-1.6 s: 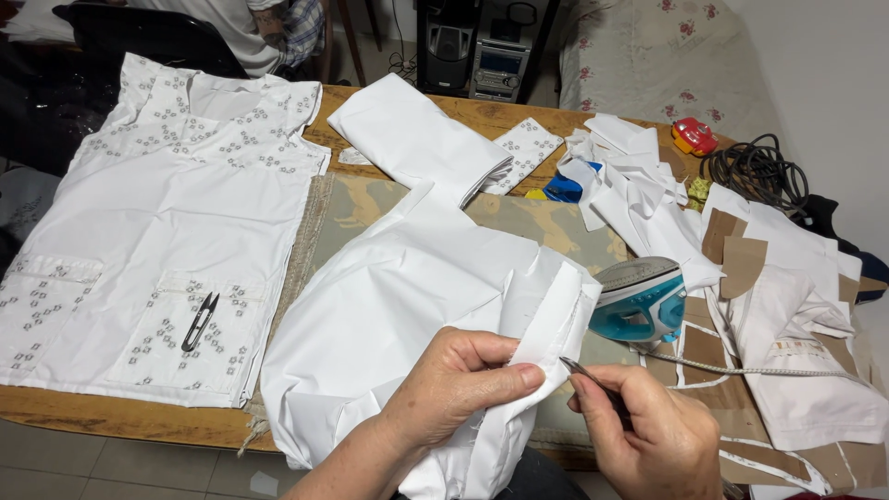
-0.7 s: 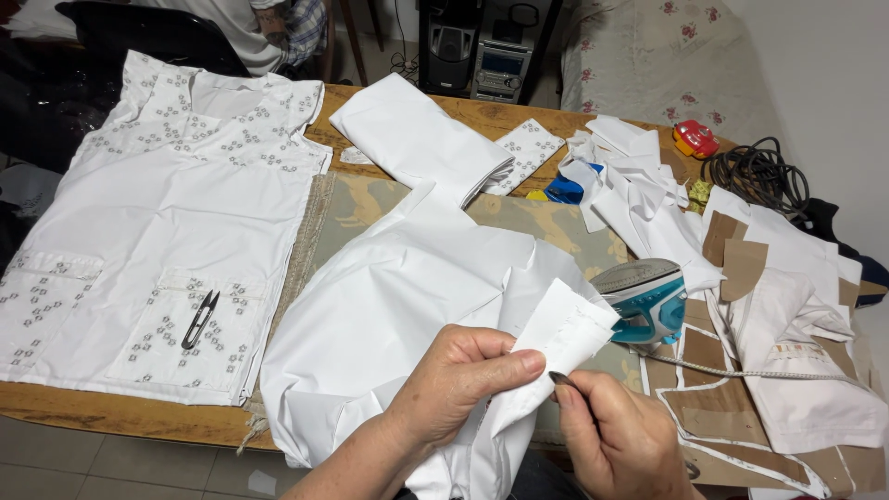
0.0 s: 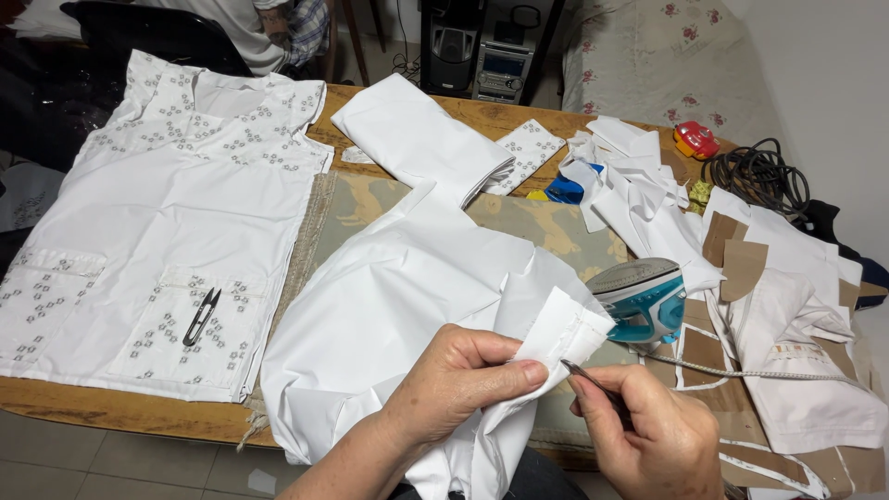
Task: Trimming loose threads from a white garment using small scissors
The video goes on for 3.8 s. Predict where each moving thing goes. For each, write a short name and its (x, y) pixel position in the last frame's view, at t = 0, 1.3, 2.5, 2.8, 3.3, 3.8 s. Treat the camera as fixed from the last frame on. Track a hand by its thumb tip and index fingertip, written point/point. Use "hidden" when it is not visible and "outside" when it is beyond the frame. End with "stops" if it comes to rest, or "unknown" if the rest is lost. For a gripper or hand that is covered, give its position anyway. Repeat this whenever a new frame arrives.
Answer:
small metal scissors: (608, 394) (614, 392) (586, 379) (609, 396) (609, 395) (585, 375)
left hand: (544, 372)/(540, 393) (546, 373)/(562, 376) (545, 369)/(554, 377) (548, 372)/(529, 395) (547, 369)/(543, 391) (546, 370)/(556, 378)

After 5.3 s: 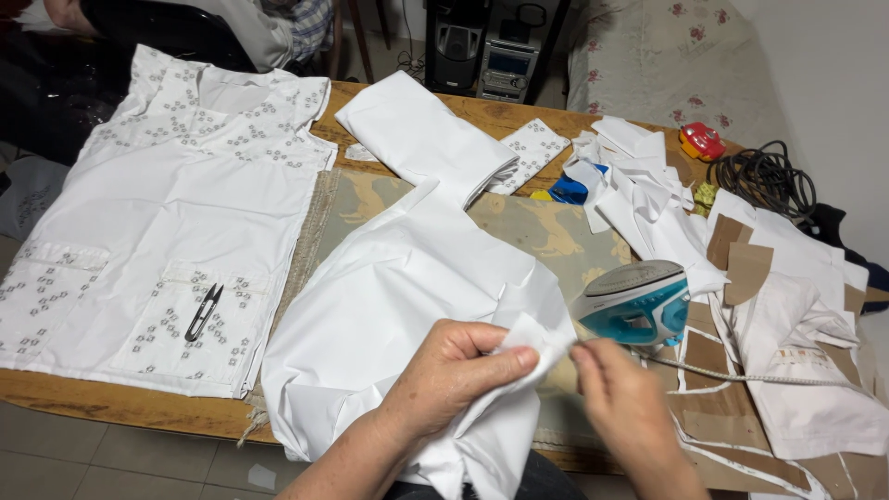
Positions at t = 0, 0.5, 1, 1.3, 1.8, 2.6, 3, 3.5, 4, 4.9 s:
white garment with patterned trim: (417, 331) (400, 388) (408, 310) (117, 254) (263, 168) (451, 251) (415, 356) (441, 374) (413, 375) (377, 344)
small metal scissors: (597, 342) hidden hidden hidden hidden hidden (679, 286) (592, 344) (605, 399) (478, 369)
left hand: (533, 358)/(534, 372) (410, 246)/(422, 204) (434, 13)/outside outside (254, 133)/(252, 135) (78, 87)/(108, 110) (160, 384)/(123, 421) (415, 362)/(397, 316) (466, 325)/(457, 353) (447, 349)/(454, 351)
right hand: (578, 359)/(574, 358) (562, 357)/(561, 340) (384, 452)/(412, 325) outside/(397, 338) (413, 277)/(408, 218) (657, 235)/(671, 224) (653, 323)/(651, 304) (564, 315)/(558, 308) (595, 342)/(585, 338) (475, 374)/(475, 372)

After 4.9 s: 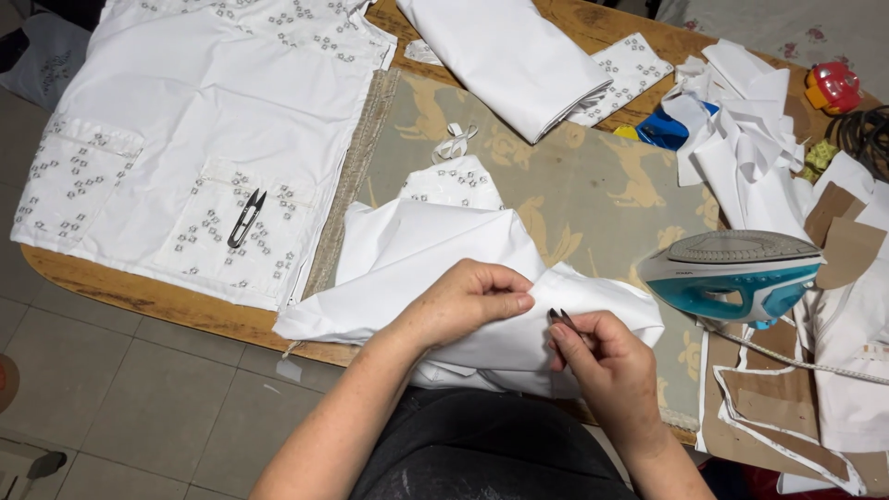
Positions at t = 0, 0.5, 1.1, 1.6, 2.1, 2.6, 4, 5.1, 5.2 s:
white garment with patterned trim: (451, 285) (456, 274) (463, 273) (463, 268) (466, 279) (456, 274) (449, 279) (467, 268) (466, 267)
small metal scissors: (578, 335) (606, 328) (642, 348) (630, 346) (692, 372) (668, 365) stops
left hand: (532, 303)/(537, 304) (552, 313)/(563, 300) (571, 326)/(582, 312) (585, 315)/(587, 321) (558, 278)/(554, 291) (563, 273)/(558, 288) (553, 274)/(543, 289) (574, 327)/(556, 324) (576, 335)/(550, 324)
right hand: (558, 332)/(556, 329) (613, 341)/(590, 311) (602, 335)/(615, 327) (590, 335)/(596, 339) (650, 316)/(653, 312) (578, 323)/(596, 301) (569, 307)/(561, 316) (882, 355)/(855, 353) outside

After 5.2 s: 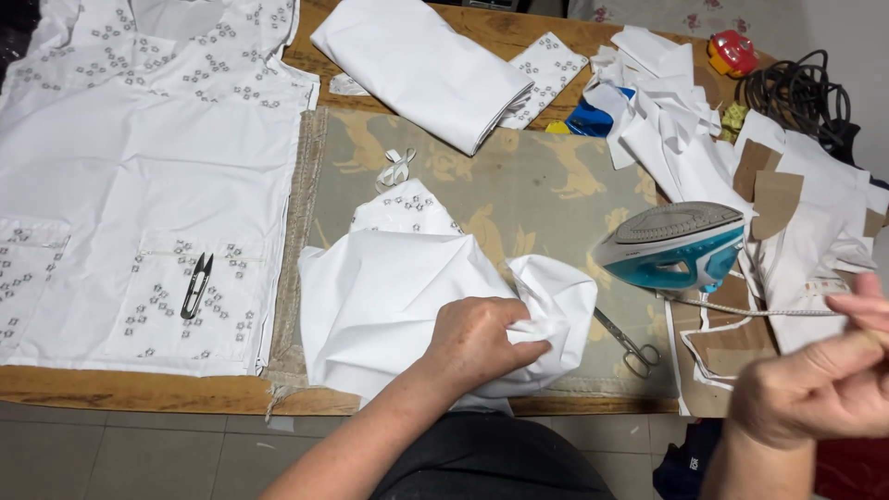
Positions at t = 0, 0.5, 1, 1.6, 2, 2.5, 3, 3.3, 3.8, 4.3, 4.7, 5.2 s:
white garment with patterned trim: (424, 299) (427, 288) (427, 296) (441, 297) (445, 311) (441, 312) (438, 314) (440, 304) (427, 345) (446, 372) (453, 388) (448, 385)
left hand: (541, 344)/(515, 337) (551, 344)/(543, 335) (538, 348)/(511, 347) (520, 358)/(491, 348) (508, 389)/(462, 371) (454, 346)/(422, 379) (408, 342)/(420, 330) (431, 362)/(434, 343) (454, 401)/(460, 386) (451, 442)/(464, 408) (440, 449)/(464, 428) (427, 438)/(452, 410)
right hand: (864, 332)/(836, 315) (681, 421)/(652, 426) (701, 319)/(677, 316) (690, 401)/(674, 372) (701, 370)/(668, 373) (701, 308)/(685, 315) (803, 444)/(816, 436) (674, 444)/(682, 430) (616, 349)/(608, 355) (754, 451)/(745, 427) (532, 432)/(528, 409) outside/(563, 478)

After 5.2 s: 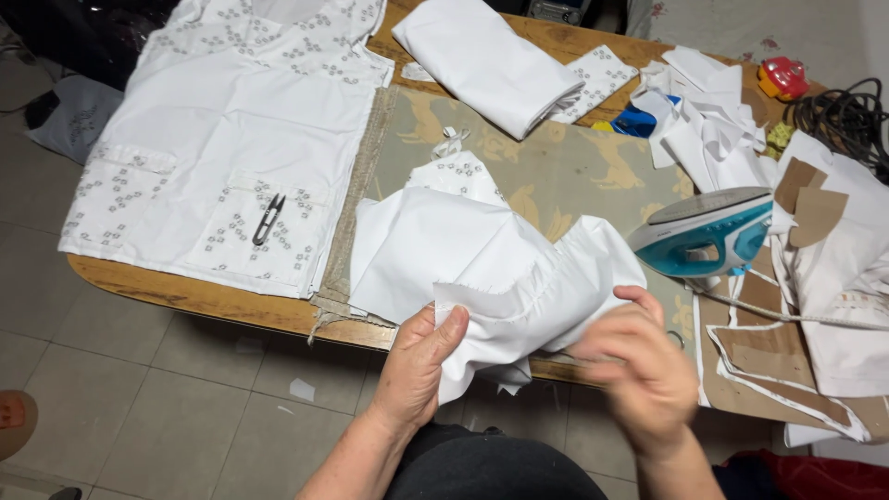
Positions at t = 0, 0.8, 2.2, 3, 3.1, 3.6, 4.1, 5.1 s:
left hand: (464, 312)/(486, 302) (467, 324)/(492, 313) (475, 349)/(436, 357) (474, 352)/(443, 367) (468, 352)/(439, 368) (458, 356)/(438, 352) (456, 340)/(467, 347) (494, 372)/(500, 361)
right hand: (578, 358)/(579, 342) (544, 335)/(544, 332) (510, 337)/(512, 331) (522, 370)/(520, 367) (546, 383)/(540, 391) (559, 370)/(553, 382) (537, 364)/(536, 369) (530, 371)/(544, 356)

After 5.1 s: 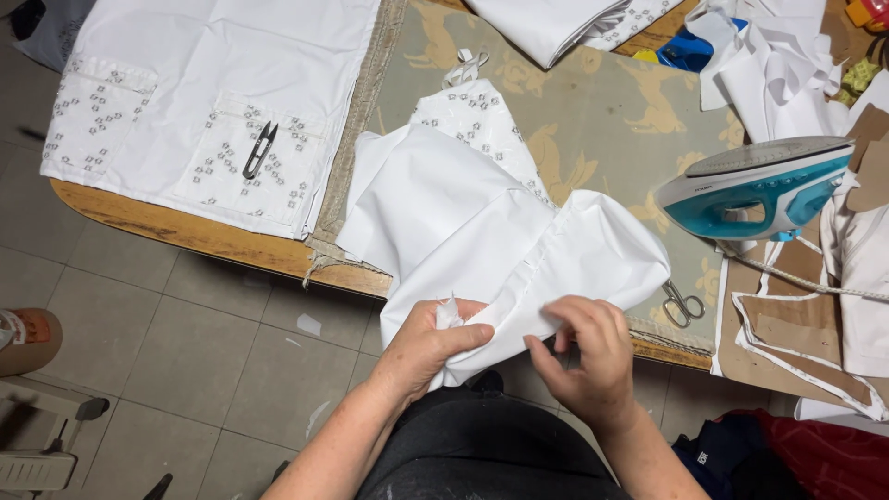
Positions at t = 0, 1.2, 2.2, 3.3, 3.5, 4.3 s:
left hand: (491, 331)/(500, 319) (480, 336)/(499, 302) (495, 341)/(517, 323) (493, 340)/(523, 304) (492, 339)/(522, 298) (485, 335)/(514, 292)
right hand: (531, 333)/(549, 319) (544, 327)/(547, 319) (552, 321)/(544, 332) (594, 293)/(575, 295) (560, 278)/(564, 270) (582, 254)/(582, 256)

